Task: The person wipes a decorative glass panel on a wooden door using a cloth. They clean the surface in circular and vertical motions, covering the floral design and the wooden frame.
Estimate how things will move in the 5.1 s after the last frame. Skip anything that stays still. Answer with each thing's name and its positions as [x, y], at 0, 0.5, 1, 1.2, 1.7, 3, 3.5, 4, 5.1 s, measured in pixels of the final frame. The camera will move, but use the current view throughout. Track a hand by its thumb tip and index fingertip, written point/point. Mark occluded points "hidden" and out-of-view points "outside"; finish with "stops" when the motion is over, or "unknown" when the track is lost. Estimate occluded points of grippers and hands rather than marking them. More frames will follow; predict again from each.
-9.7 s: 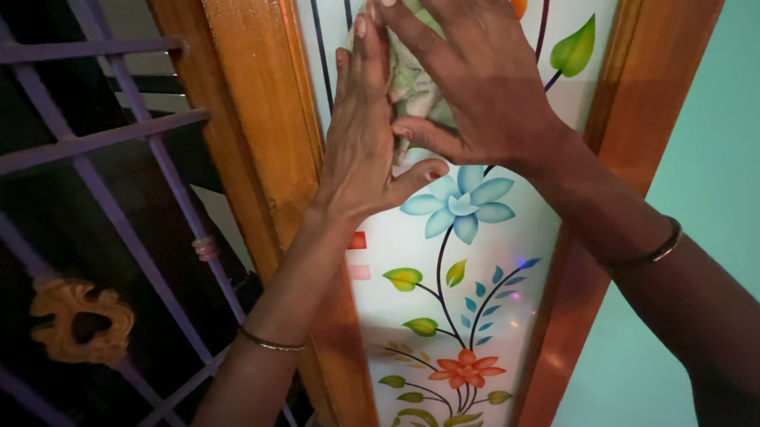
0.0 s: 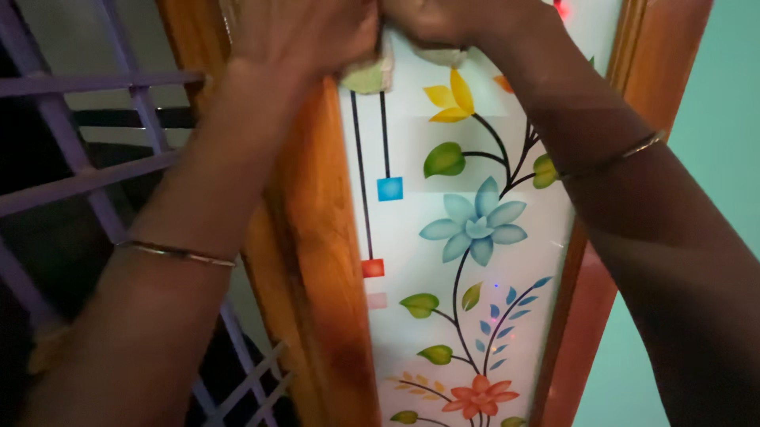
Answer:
pale green cloth: hidden hidden [406, 83] [414, 105] [412, 141] hidden hidden [630, 141] outside

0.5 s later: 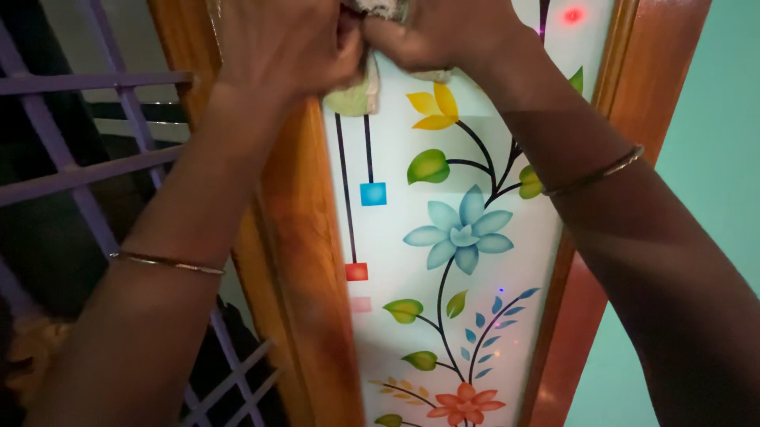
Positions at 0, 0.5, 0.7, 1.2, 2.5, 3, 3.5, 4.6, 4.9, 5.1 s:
pale green cloth: hidden [392, 72] [399, 93] [398, 128] hidden hidden [618, 128] outside outside outside

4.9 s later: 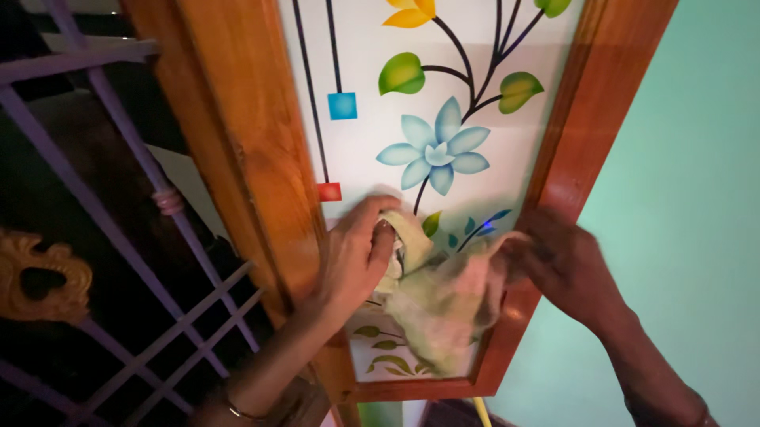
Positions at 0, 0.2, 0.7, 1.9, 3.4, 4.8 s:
pale green cloth: [442, 291] [433, 282] [373, 263] [403, 176] [385, 290] [469, 260]
left hand: [384, 222]/[392, 200] [368, 220]/[370, 198] [353, 212]/[360, 197] [344, 249]/[345, 215] [331, 233]/[327, 206] [343, 238]/[358, 214]
right hand: [515, 247]/[514, 228] [519, 249]/[512, 234] [409, 333]/[420, 284] [369, 193]/[406, 143] [368, 311]/[350, 298] [440, 271]/[457, 249]

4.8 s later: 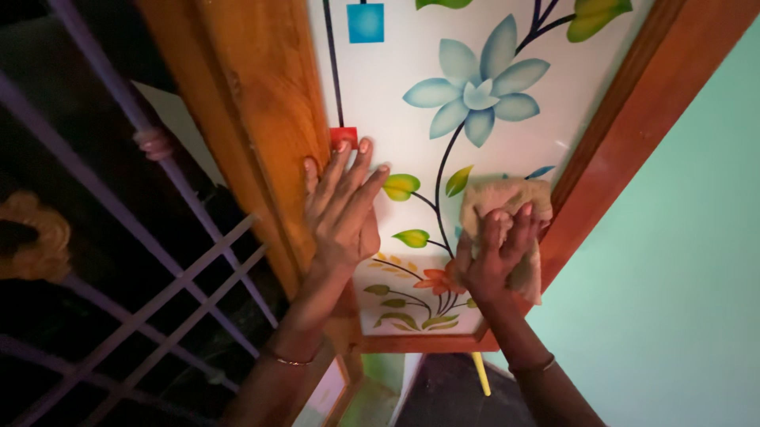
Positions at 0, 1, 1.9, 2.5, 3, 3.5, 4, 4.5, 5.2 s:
pale green cloth: [505, 225] [501, 139] [504, 204] [417, 175] [404, 237] [420, 262] [449, 234] [452, 233] [452, 260]
left hand: [363, 191]/[384, 162] [447, 208]/[439, 150] [467, 250]/[467, 209] [394, 239]/[379, 194] [377, 270]/[373, 234] [413, 292]/[396, 256] [428, 260]/[413, 227] [441, 248]/[449, 227] [428, 283]/[444, 261]
right hand: [467, 233]/[493, 213] [462, 167]/[485, 131] [464, 220]/[490, 199] [393, 210]/[392, 176] [389, 268]/[380, 246] [427, 285]/[409, 269] [485, 247]/[472, 222] [483, 270]/[479, 227] [457, 298]/[472, 254]

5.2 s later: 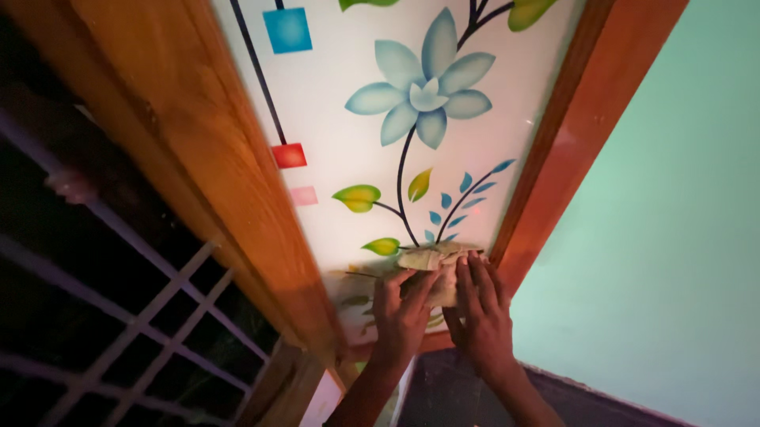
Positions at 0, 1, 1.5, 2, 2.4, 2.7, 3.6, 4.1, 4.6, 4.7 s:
pale green cloth: [442, 268] [470, 267] [452, 288] [436, 271] [383, 263] [377, 278] [354, 288] [356, 299] [357, 317] [359, 322]
left hand: [419, 293]/[434, 271] [469, 306]/[471, 272] [450, 322]/[455, 295] [431, 302]/[436, 271] [370, 292]/[373, 268] [375, 302]/[367, 286] [348, 319]/[343, 292] [351, 320]/[345, 304] [356, 338]/[348, 321] [353, 343]/[343, 327]
right hand: [451, 307]/[462, 260] [477, 313]/[487, 269] [465, 334]/[468, 295] [443, 311]/[447, 270] [387, 302]/[389, 261] [391, 305]/[374, 274] [376, 318]/[356, 284] [374, 334]/[358, 296] [371, 332]/[353, 316] [373, 337]/[353, 323]

